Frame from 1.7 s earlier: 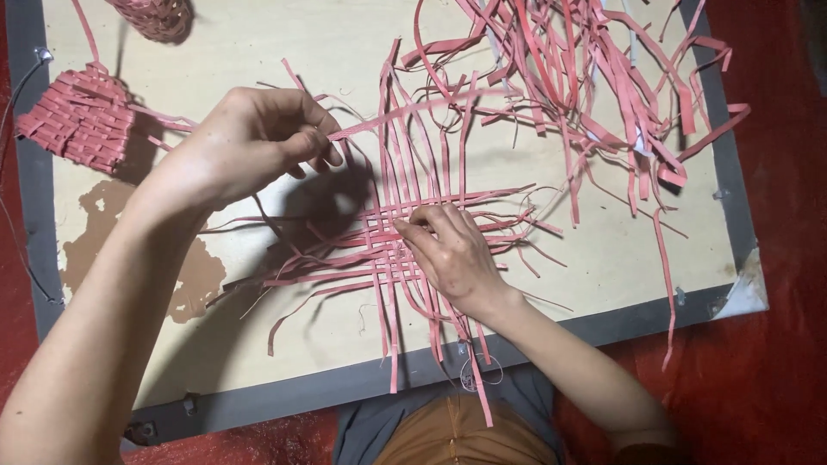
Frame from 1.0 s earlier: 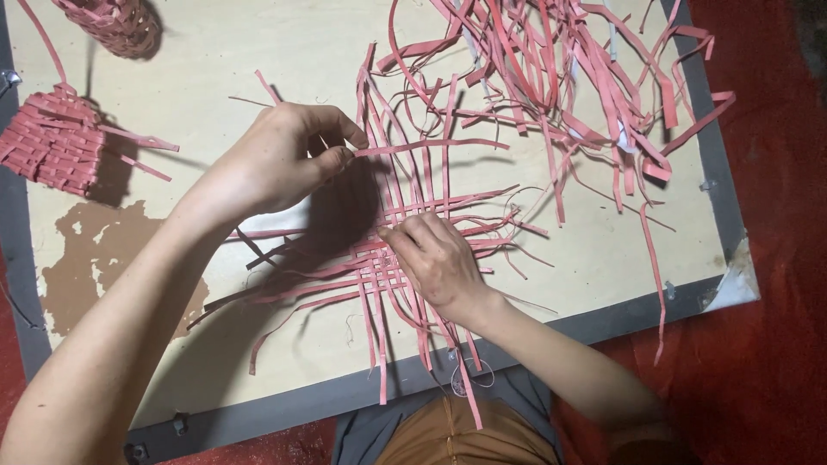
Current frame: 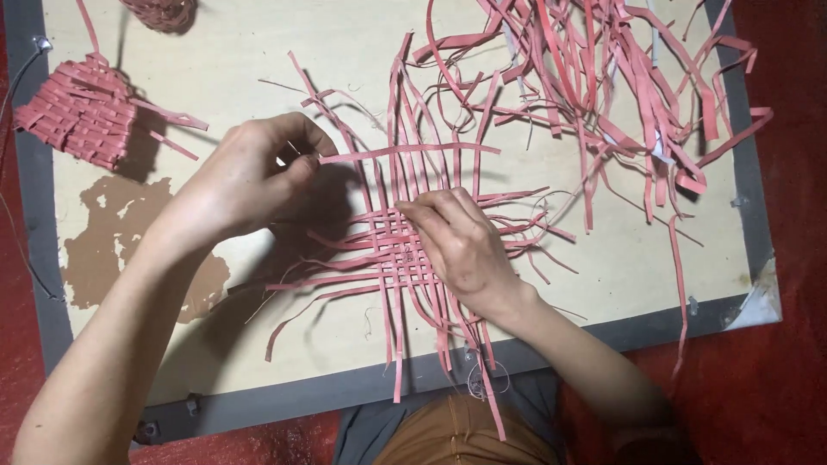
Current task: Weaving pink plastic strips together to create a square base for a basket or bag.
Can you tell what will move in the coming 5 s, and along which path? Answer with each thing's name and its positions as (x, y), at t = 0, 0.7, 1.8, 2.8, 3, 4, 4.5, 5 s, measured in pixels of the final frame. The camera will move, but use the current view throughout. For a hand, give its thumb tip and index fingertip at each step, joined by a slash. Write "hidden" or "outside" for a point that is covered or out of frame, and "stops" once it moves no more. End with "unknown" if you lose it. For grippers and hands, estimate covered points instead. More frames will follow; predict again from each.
pink plastic strip: (339, 159) (342, 162) (337, 147) (346, 152) (347, 154) (300, 376) (392, 358) (395, 354)
left hand: (302, 163)/(319, 163) (354, 173)/(335, 162) (359, 166)/(359, 158) (363, 179)/(358, 169) (365, 182)/(359, 172) (310, 315)/(309, 289) (350, 349)/(386, 310) (352, 350)/(391, 308)
right hand: (413, 226)/(401, 207) (406, 236)/(383, 214) (408, 237)/(382, 214) (406, 235)/(375, 228) (406, 233)/(371, 223) (424, 231)/(377, 221) stops

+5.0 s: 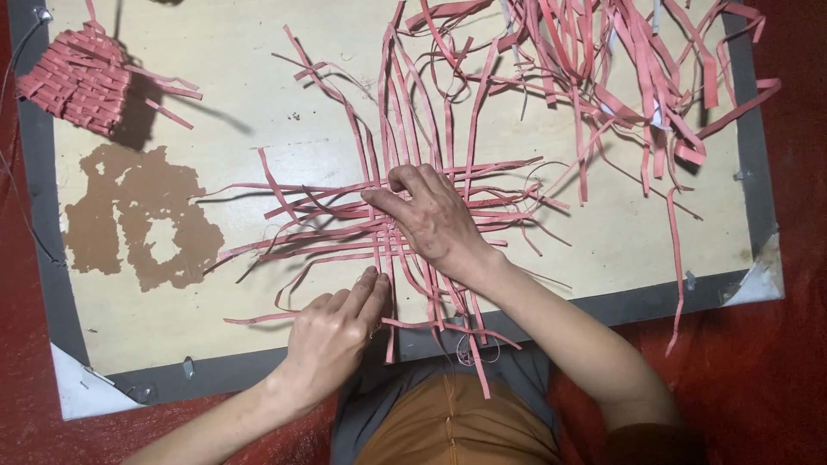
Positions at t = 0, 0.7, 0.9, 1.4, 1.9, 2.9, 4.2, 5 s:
pink plastic strip: (384, 322) (370, 142) (378, 109) (365, 98) (358, 68) (315, 62) (345, 99) (330, 90)
left hand: (341, 317)/(380, 276) (302, 193)/(328, 176) (342, 127)/(359, 124) (356, 108)/(368, 112) (357, 81)/(369, 92) (296, 77)/(318, 93) (349, 97)/(367, 149) (346, 106)/(389, 128)
right hand: (397, 202)/(369, 192) (409, 207)/(372, 193) (400, 212)/(384, 205) (401, 202)/(383, 203) (410, 204)/(373, 195) (419, 204)/(369, 189) (394, 207)/(380, 204) (397, 208)/(382, 205)

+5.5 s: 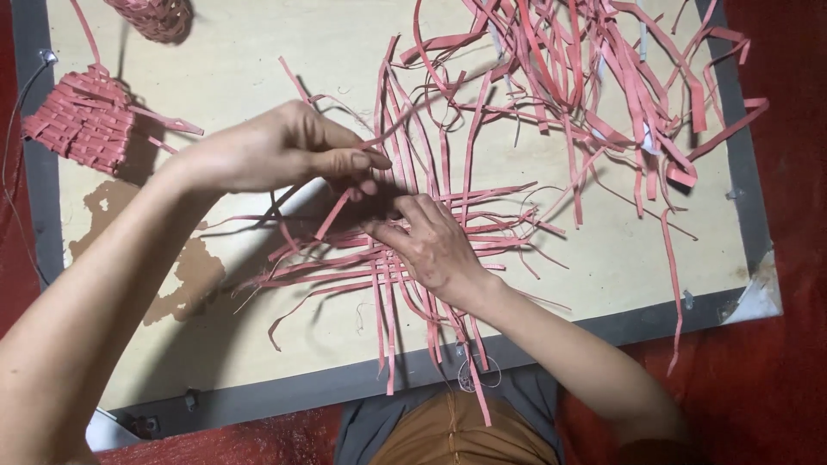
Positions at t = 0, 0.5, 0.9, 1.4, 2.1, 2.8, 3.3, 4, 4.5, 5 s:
pink plastic strip: (367, 146) (369, 134) (359, 143) (380, 174) (382, 189) (417, 172) (388, 172) (422, 164) (439, 178) (431, 193)
left hand: (372, 168)/(381, 189) (362, 119)/(383, 144) (343, 147)/(365, 144) (370, 184)/(386, 176) (364, 184)/(386, 183) (394, 179)/(391, 171) (382, 183)/(380, 184) (401, 170)/(411, 167) (408, 180)/(416, 173) (403, 168)/(409, 161)
right hand: (403, 232)/(369, 223) (398, 231)/(374, 227) (397, 231)/(374, 226) (397, 230)/(373, 227) (398, 230)/(372, 227) (398, 236)/(391, 238) (399, 230)/(381, 230) (395, 242)/(393, 245) (388, 246)/(383, 242) (393, 251)/(400, 252)

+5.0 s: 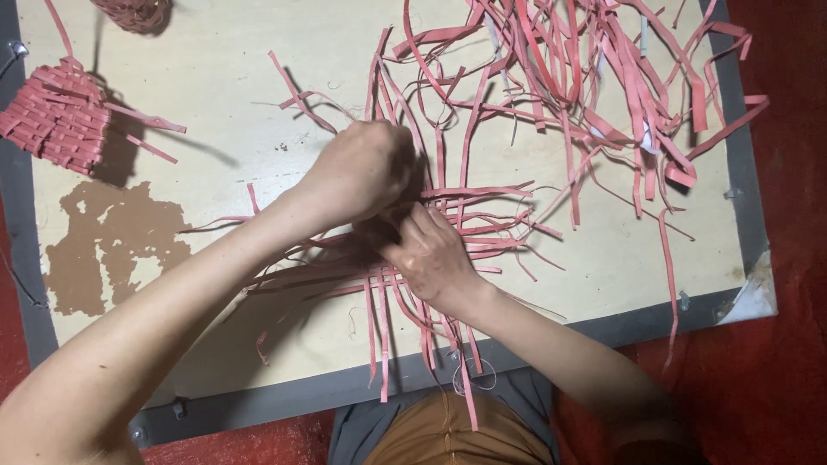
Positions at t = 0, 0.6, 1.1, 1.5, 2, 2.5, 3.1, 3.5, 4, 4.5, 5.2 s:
pink plastic strip: (424, 195) (384, 199) (381, 199) (379, 202) (382, 200) (375, 199) (374, 180) (370, 161) (375, 183) (383, 181) (383, 191)
left hand: (395, 170)/(401, 162) (372, 157)/(364, 158) (369, 198)/(377, 176) (365, 207)/(370, 177) (362, 205)/(365, 173) (373, 224)/(368, 171) (374, 221)/(372, 180) (373, 224)/(367, 197) (367, 223)/(375, 170) (367, 224)/(386, 151) (369, 224)/(371, 191)
right hand: (385, 254)/(393, 255) (391, 238)/(364, 230) (389, 239)/(358, 227) (389, 240)/(360, 230) (414, 204)/(411, 196) (399, 192)/(403, 188) (400, 145)/(391, 145) (407, 115)/(393, 126) (468, 162)/(433, 159) (447, 169)/(444, 164) (416, 181)/(425, 180)

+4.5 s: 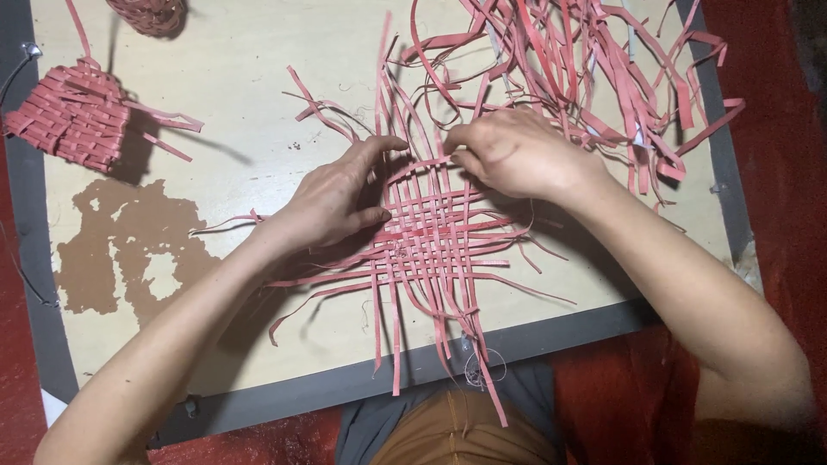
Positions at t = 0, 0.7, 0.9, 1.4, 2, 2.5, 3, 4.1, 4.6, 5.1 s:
pink plastic strip: (398, 176) (398, 186) (403, 179) (408, 168) (403, 165) (382, 177) (388, 163) (402, 175) (408, 185) (416, 188)
left hand: (383, 216)/(403, 146) (384, 218)/(387, 185) (385, 219)/(393, 181) (384, 218)/(401, 175) (383, 219)/(395, 166) (383, 219)/(388, 147) (380, 217)/(380, 168) (387, 217)/(393, 180) (385, 218)/(397, 186) (386, 218)/(409, 182)
right hand: (458, 164)/(454, 161) (430, 175)/(438, 175) (430, 169)/(428, 156) (419, 147)/(401, 143) (412, 131)/(394, 130) (385, 145)/(387, 138) (409, 158)/(408, 149) (415, 195)/(395, 187) (432, 188)/(429, 184) (436, 191)/(431, 180)

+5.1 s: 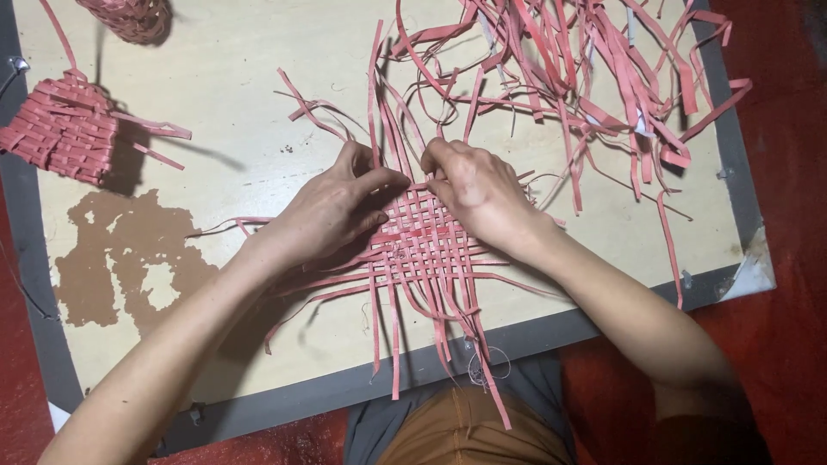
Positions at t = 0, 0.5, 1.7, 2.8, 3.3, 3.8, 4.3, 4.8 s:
pink plastic strip: (413, 187) (420, 176) (407, 176) (407, 171) (406, 170) (420, 182) (420, 188) (406, 188)
left hand: (384, 220)/(406, 182) (378, 221)/(413, 177) (380, 219)/(400, 173) (383, 214)/(395, 171) (383, 218)/(397, 171) (383, 219)/(412, 180) (386, 219)/(411, 192) (367, 228)/(378, 199)
right hand: (435, 189)/(429, 179) (445, 160)/(445, 167) (431, 171)/(420, 161) (448, 183)/(442, 177) (454, 230)/(438, 223) (442, 197)/(432, 172) (435, 202)/(439, 189) (434, 213)/(431, 182)

